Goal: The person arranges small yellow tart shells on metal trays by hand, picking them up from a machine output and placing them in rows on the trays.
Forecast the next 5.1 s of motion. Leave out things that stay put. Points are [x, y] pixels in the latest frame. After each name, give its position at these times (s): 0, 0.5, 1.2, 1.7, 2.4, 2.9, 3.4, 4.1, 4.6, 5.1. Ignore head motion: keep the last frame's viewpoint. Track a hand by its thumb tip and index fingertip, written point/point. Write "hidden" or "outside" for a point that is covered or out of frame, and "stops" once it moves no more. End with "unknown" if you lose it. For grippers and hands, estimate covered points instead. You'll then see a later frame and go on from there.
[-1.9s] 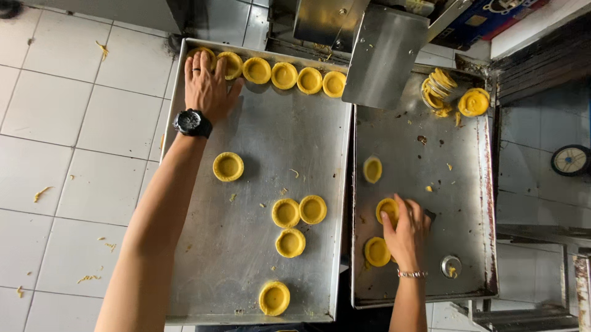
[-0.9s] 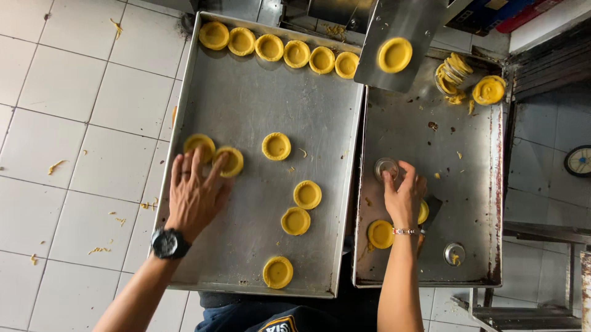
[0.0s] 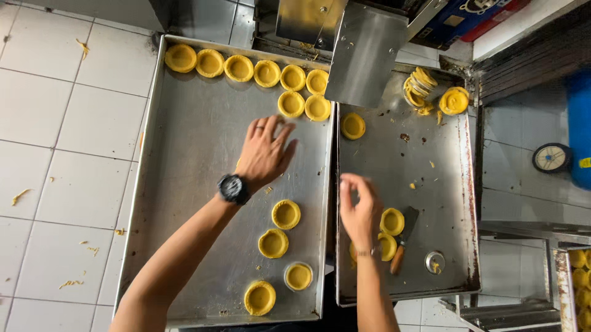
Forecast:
yellow tart shell: [286, 214] [299, 223] [266, 103] stops
yellow tart shell: [273, 243] [273, 243] [273, 243] [226, 225] [237, 257] [244, 279] [244, 279] [252, 256] [272, 253] [245, 250]
yellow tart shell: [265, 188] [275, 201] [238, 97] stops
metal tart mold with dough: [298, 276] [298, 276] [298, 276] [298, 276] [298, 277] [294, 283] [415, 122] stops
yellow tart shell: [353, 126] [366, 186] [280, 204] [280, 204] [276, 213] [195, 154] hidden hidden hidden hidden
yellow tart shell: hidden hidden [350, 137] [355, 165] [308, 216] [227, 151] hidden hidden [214, 98] [214, 98]
left hand: [295, 147]/[293, 132] [285, 242]/[291, 224] [271, 138]/[265, 119] [239, 259]/[234, 236] [304, 251]/[299, 220] [239, 177]/[223, 151] unknown
right hand: [344, 187]/[343, 182] [368, 193]/[380, 181] [359, 171]/[365, 164] [363, 170]/[370, 167] [309, 280]/[304, 271] [299, 290]/[304, 278] [333, 249]/[344, 233] [270, 270]/[275, 253] [286, 258]/[276, 255] [329, 260]/[320, 248]

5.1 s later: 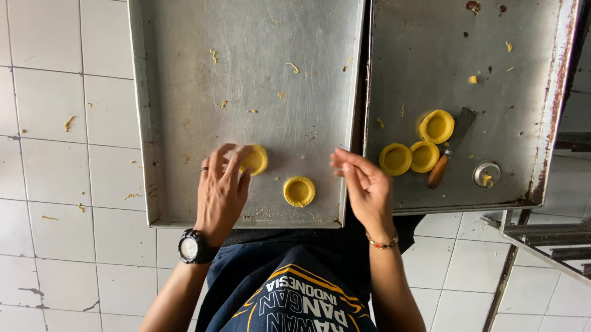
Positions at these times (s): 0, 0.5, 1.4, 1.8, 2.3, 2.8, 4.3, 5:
yellow tart shell: [253, 160] [280, 171] [303, 10] stops
yellow tart shell: [298, 192] [307, 192] [338, 13] stops
yellow tart shell: [395, 159] [396, 163] [309, 187] [230, 143] [218, 90] [237, 5] [228, 5] [228, 5]
yellow tart shell: [437, 126] [437, 126] [457, 138] [277, 162] [252, 97] [273, 8] [265, 10] [265, 10]
yellow tart shell: [423, 157] [423, 157] [423, 157] [423, 157] [423, 157] [371, 175] [226, 157] [242, 172]
metal tart mold with dough: hidden hidden [408, 127] [400, 128] outside stops
yellow tart shell: hidden hidden hidden hidden hidden outside [387, 129] [270, 185]
metal tart mold with dough: hidden hidden hidden hidden hidden hidden [399, 71] [384, 112]
left hand: [250, 174]/[251, 152] [299, 214]/[307, 192] [331, 169]/[335, 155] [258, 193]/[247, 156] [259, 132]/[260, 106] [291, 48]/[281, 18] [248, 195]/[240, 165] [266, 211]/[268, 189]
right hand: [348, 169]/[338, 156] [406, 166]/[415, 157] [454, 141]/[465, 139] [411, 138]/[428, 120] [450, 145]/[470, 130] [391, 186]/[401, 168] [388, 137]/[395, 132] [390, 122]/[403, 118]

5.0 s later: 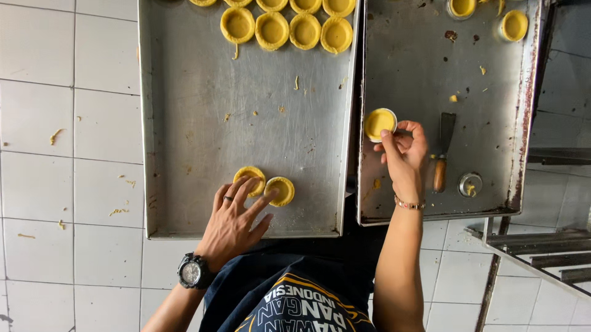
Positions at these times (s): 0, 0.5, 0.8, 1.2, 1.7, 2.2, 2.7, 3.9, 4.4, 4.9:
yellow tart shell: [249, 180] [160, 48] [156, 12] [159, 15] [162, 19] stops
yellow tart shell: [279, 191] [192, 49] [189, 19] [190, 19] [196, 22] stops
metal tart mold with dough: [380, 124] [442, 99] stops
yellow tart shell: hidden outside outside [330, 52] [261, 149] [261, 149] [261, 149] [261, 149] [265, 150] [218, 126]
yellow tart shell: hidden hidden hidden hidden hidden hidden hidden outside [386, 65] [308, 155]
left hand: [271, 218]/[274, 196] [211, 88]/[191, 52] [209, 57]/[186, 20] [202, 42]/outside [189, 13]/outside outside outside outside [262, 133]/[260, 130] [238, 156]/[227, 133]
right hand: [386, 133]/[397, 129] [401, 131]/[413, 122] [384, 65]/[404, 54] [379, 52]/[394, 47] [345, 121]/[344, 121] [337, 121]/[337, 125] [336, 122]/[337, 125] [336, 122]/[336, 125] [397, 59]/[417, 54] [359, 148]/[370, 135]

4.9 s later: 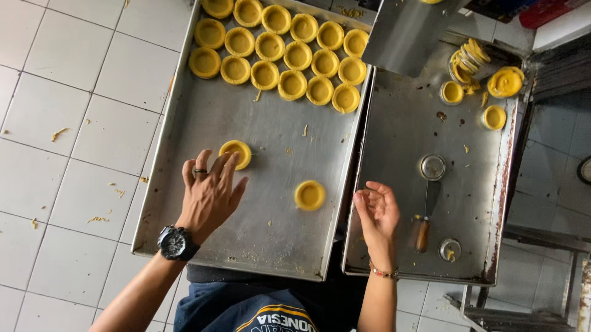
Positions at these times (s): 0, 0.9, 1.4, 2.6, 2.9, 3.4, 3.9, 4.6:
yellow tart shell: [235, 154] [307, 131] [314, 114] stops
yellow tart shell: [309, 195] [339, 131] [341, 122] stops
yellow tart shell: hidden [396, 123] [299, 192] [279, 189] [243, 140] [249, 107] [256, 106] [256, 106]
yellow tart shell: hidden [402, 89] [402, 89] [307, 201] [273, 152] [280, 108] [287, 107] [287, 107]
yellow tart shell: hidden hidden hidden outside outside [326, 138] [301, 196] [301, 196]
left hand: [246, 184]/[241, 162] [340, 163]/[342, 143] [250, 113]/[243, 100] [296, 236]/[301, 206] [273, 181]/[273, 151] [284, 135]/[280, 104] [283, 161]/[277, 130] [255, 190]/[255, 172]
right hand: [357, 197]/[368, 187] [395, 118]/[410, 114] [385, 141]/[390, 137] [391, 89]/[395, 89] [426, 18]/[447, 22] [334, 141]/[339, 134] [408, 46]/[410, 47] outside

